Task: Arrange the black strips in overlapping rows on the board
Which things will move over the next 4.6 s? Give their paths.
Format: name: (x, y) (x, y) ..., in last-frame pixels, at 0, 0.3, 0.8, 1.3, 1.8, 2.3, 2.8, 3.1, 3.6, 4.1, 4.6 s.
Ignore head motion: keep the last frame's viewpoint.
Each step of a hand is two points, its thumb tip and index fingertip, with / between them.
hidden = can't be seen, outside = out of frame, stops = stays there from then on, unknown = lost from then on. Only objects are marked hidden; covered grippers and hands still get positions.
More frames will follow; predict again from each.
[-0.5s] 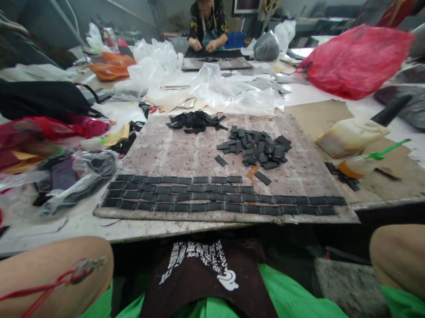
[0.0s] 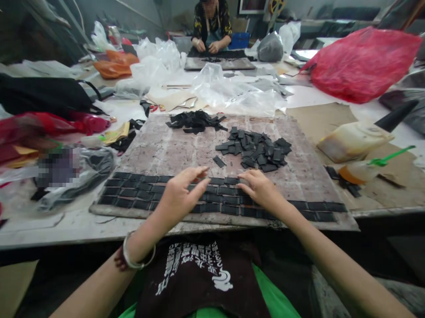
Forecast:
black rectangular strip: (219, 162) (219, 162) (218, 161) (250, 181) stops
left hand: (210, 183)/(211, 174) (218, 187)/(221, 183) (225, 186)/(227, 182) (228, 186)/(230, 183) (231, 185)/(232, 180) (242, 186)/(242, 184) (242, 186)/(243, 183) (242, 186)/(243, 183) (243, 186)/(243, 183) (238, 190)/(238, 185) (240, 196)/(242, 194)
right hand: (240, 183)/(237, 178) (237, 185)/(234, 181) (223, 166)/(224, 163) (256, 185)/(252, 180) (263, 181)/(263, 177) (272, 186)/(270, 184) (269, 190)/(268, 188) (268, 190)/(265, 187) (272, 182)/(269, 177) (277, 180)/(273, 174) (265, 196)/(263, 193)

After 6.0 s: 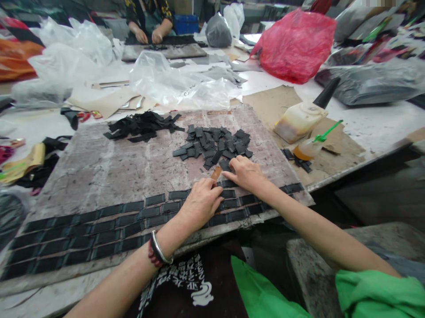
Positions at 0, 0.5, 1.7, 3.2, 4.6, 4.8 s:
black rectangular strip: hidden (246, 181) (254, 161) (262, 173) stops
left hand: (221, 199)/(222, 195) (229, 195)/(228, 193) (228, 195)/(229, 192) (234, 198)/(234, 195) (229, 190)/(228, 186) (229, 187)/(228, 183)
right hand: (227, 171)/(232, 168) (252, 185)/(252, 181) (260, 164)/(259, 164) (266, 187)/(261, 185) (265, 175)/(262, 171) (263, 176)/(261, 172)

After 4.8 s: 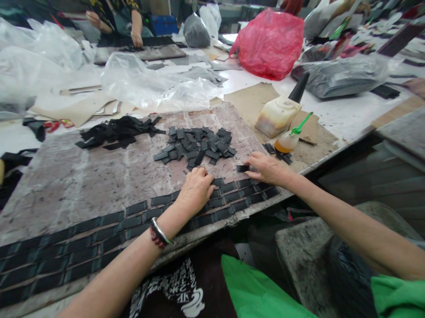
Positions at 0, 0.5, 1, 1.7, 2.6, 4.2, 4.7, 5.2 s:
black rectangular strip: (242, 168) (229, 175) stops
black rectangular strip: hidden hidden (219, 145) (246, 161) (254, 156) stops
left hand: (212, 186)/(212, 182) (213, 185)/(211, 182) (210, 185)/(210, 181) (203, 183)/(204, 180) (201, 190)/(200, 184) unknown
right hand: (246, 172)/(244, 168) (234, 179)/(231, 175) (219, 156)/(219, 143) (253, 160)/(246, 157) (265, 178)/(257, 175) unknown

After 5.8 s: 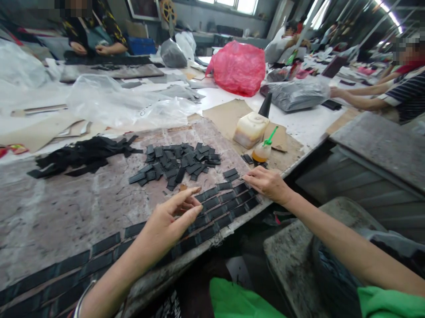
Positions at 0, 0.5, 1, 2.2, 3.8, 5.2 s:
left hand: (201, 207)/(201, 191) (197, 211)/(195, 194) (193, 213)/(192, 199) (213, 195)/(214, 189) (151, 268)/(156, 250) outside
right hand: (249, 181)/(242, 181) (240, 176)/(235, 177) (240, 180)/(233, 179) (262, 191)/(255, 186) unknown

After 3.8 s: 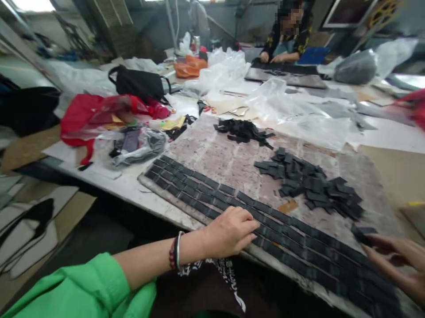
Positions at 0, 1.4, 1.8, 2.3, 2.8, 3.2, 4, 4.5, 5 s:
black rectangular strip: hidden hidden hidden (270, 161) (234, 151) (202, 153) (185, 155) (185, 160) hidden
left hand: (255, 237)/(260, 229) (165, 161)/(167, 157) (207, 162)/(208, 154) (265, 175)/(266, 168) (217, 155)/(217, 152) (197, 156)/(196, 139) (188, 159)/(187, 140) (177, 158)/(179, 148) (183, 159)/(183, 163)

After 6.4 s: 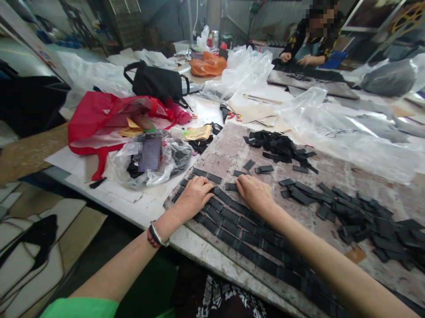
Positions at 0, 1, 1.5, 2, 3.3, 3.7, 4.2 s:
black rectangular strip: hidden (250, 178) (250, 178) (251, 179) (240, 192) stops
black rectangular strip: hidden hidden hidden hidden (251, 178) (264, 195) (276, 204)
right hand: (237, 182)/(238, 185) (226, 201)/(229, 196) (273, 175)/(267, 175) (258, 182)/(254, 180) (251, 181)/(252, 178) (266, 200)/(266, 194) (279, 211)/(276, 207)

